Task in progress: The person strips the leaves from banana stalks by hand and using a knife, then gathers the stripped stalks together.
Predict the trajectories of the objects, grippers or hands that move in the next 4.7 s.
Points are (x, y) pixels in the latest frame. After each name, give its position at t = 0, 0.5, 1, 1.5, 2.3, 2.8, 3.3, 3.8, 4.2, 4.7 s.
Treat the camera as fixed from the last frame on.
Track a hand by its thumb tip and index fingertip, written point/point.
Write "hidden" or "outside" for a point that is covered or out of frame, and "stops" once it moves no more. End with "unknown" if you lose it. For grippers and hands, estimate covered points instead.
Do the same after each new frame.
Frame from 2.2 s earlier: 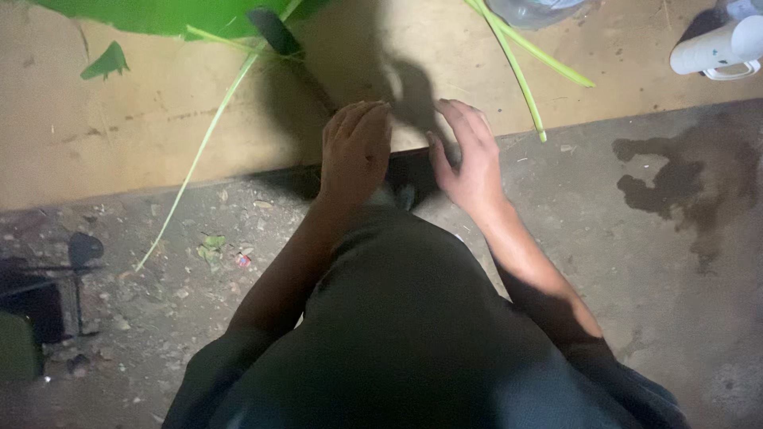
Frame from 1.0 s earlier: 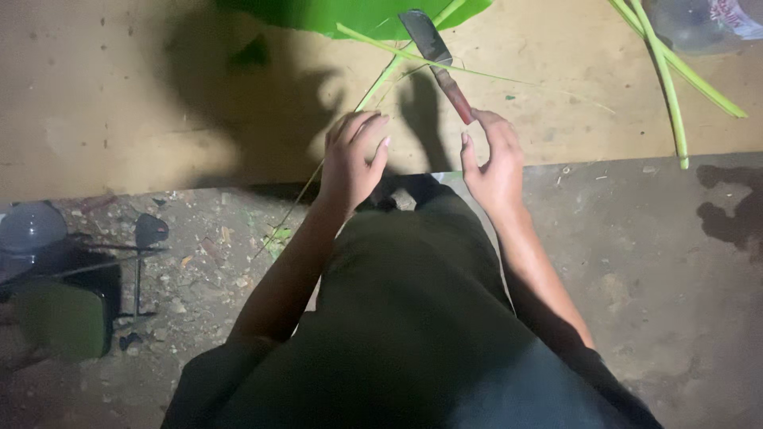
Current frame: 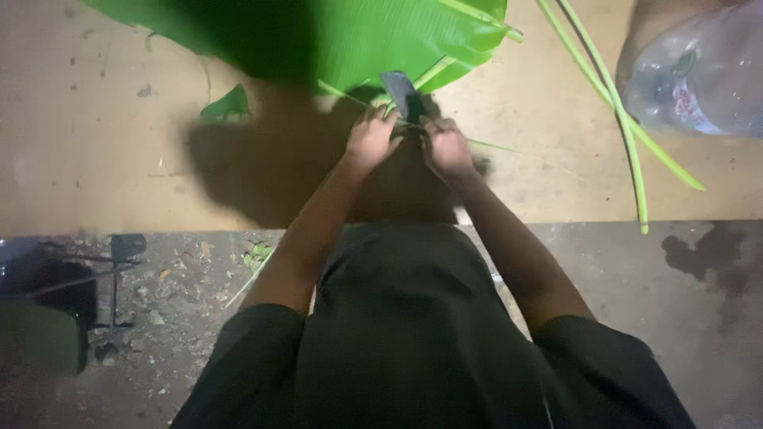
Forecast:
bunch of thin green stalk strips: (384, 110) (384, 110) (395, 126) (390, 121) (392, 103) (403, 113) (428, 105) (446, 125) (447, 123) (426, 163)
left hand: (398, 141)/(394, 111) (373, 129)/(381, 104) (379, 138)/(377, 123) (374, 122)/(371, 120) (384, 115)/(383, 102) (386, 119)/(389, 112) (408, 112)/(397, 82) (431, 139)/(411, 85) (435, 149)/(417, 103) (435, 178)/(432, 142)
right hand: (425, 138)/(424, 119) (420, 138)/(417, 122) (421, 137)/(421, 128) (420, 135)/(416, 124) (436, 120)/(424, 91) (435, 112)/(434, 98) (441, 115)/(437, 88) (426, 119)/(424, 103) (423, 116)/(419, 102) (461, 122)/(452, 94)

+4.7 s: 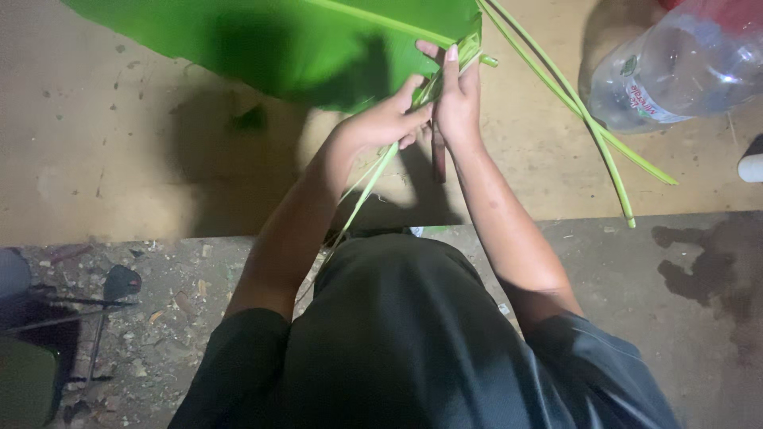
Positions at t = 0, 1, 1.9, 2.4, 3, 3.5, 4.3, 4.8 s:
bunch of thin green stalk strips: (429, 91) (426, 93) (408, 73) (387, 65) (378, 61) (362, 55) (383, 45) (410, 50)
left hand: (437, 109)/(432, 88) (415, 103)/(396, 97) (405, 29)/(404, 33) (368, 10)/outside (383, 38)/(388, 48) (351, 21)/(357, 39) (410, 54)/(398, 58) (428, 79)/(431, 63)
right hand: (456, 52)/(447, 38) (467, 104)/(473, 86) (407, 106)/(420, 58) (396, 110)/(409, 106) (403, 108)/(411, 85) (430, 109)/(409, 117) (397, 120)/(402, 80) (411, 105)/(419, 74)

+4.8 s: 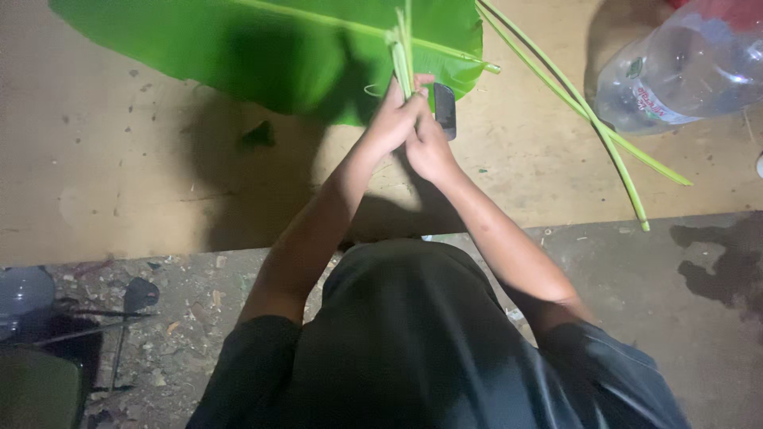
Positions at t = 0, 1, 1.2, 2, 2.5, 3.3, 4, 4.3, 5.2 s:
bunch of thin green stalk strips: (403, 66) (414, 77) (409, 76) (429, 76) (406, 103) (263, 127) (219, 157) (207, 162) (208, 117)
left hand: (422, 92)/(424, 76) (406, 75)/(410, 75) (419, 84)/(412, 92) (438, 86)/(441, 77) (408, 95)/(406, 83) (274, 133)/(280, 138) (226, 163)/(231, 155) (214, 165)/(220, 159) (211, 133)/(209, 131)
right hand: (406, 119)/(412, 88) (422, 105)/(429, 109) (417, 115)/(425, 106) (429, 124)/(433, 96) (416, 154)/(424, 114) (311, 171)/(314, 141) (270, 172)/(260, 150) (258, 180)/(248, 155) (255, 137)/(260, 126)

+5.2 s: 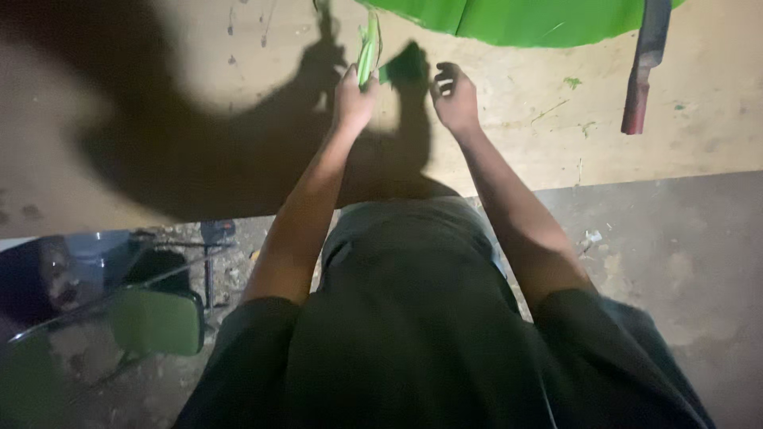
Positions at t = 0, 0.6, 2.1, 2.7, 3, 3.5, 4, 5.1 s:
bunch of thin green stalk strips: (367, 54) (370, 52) (461, 145) (513, 178) (505, 173) (551, 253) (633, 343) outside
small banana leaf scrap: (404, 67) (399, 73) (493, 153) (543, 189) (534, 186) (570, 263) (633, 365) hidden
left hand: (373, 77)/(365, 72) (375, 76)/(370, 72) (478, 150)/(474, 108) (542, 194)/(537, 145) (513, 192)/(505, 155) (528, 264)/(583, 249) (624, 325)/(634, 328) outside
right hand: (435, 82)/(439, 65) (412, 78)/(420, 61) (480, 235)/(510, 177) (543, 229)/(559, 206) (532, 232)/(546, 204) (548, 279)/(565, 258) (620, 367)/(656, 358) outside

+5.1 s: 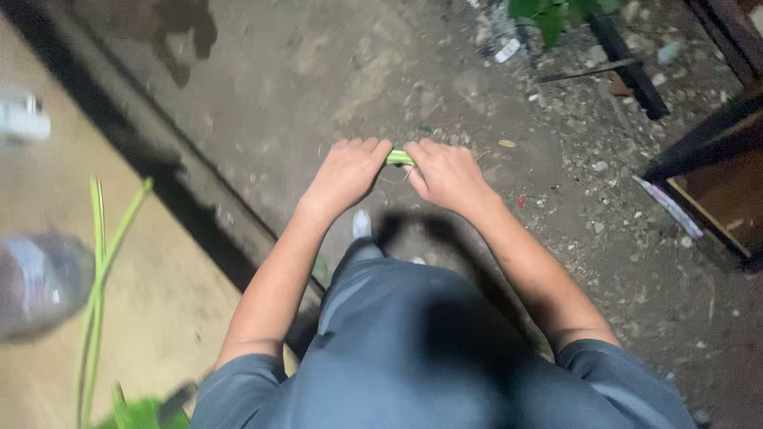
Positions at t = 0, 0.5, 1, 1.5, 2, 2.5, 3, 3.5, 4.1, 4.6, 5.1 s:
bunch of thin green stalk strips: (399, 157) (425, 126) (490, 78) (533, 45) outside outside outside hidden hidden hidden hidden
small banana leaf scrap: hidden (437, 77) outside outside outside outside outside hidden hidden hidden hidden
left hand: (374, 161)/(378, 156) (413, 67)/(423, 49) outside outside outside outside outside outside outside outside outside
right hand: (409, 169)/(410, 154) (444, 77)/(446, 57) outside outside outside outside outside outside outside outside outside

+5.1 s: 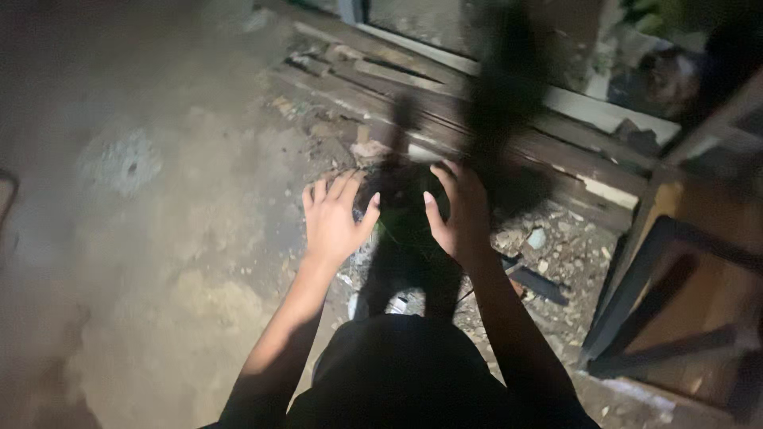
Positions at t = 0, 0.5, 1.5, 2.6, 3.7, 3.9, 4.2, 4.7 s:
left hand: (375, 201)/(362, 175) (354, 301)/(326, 282) outside outside outside outside outside outside
right hand: (426, 195)/(435, 167) (416, 259)/(408, 231) outside outside outside outside outside outside

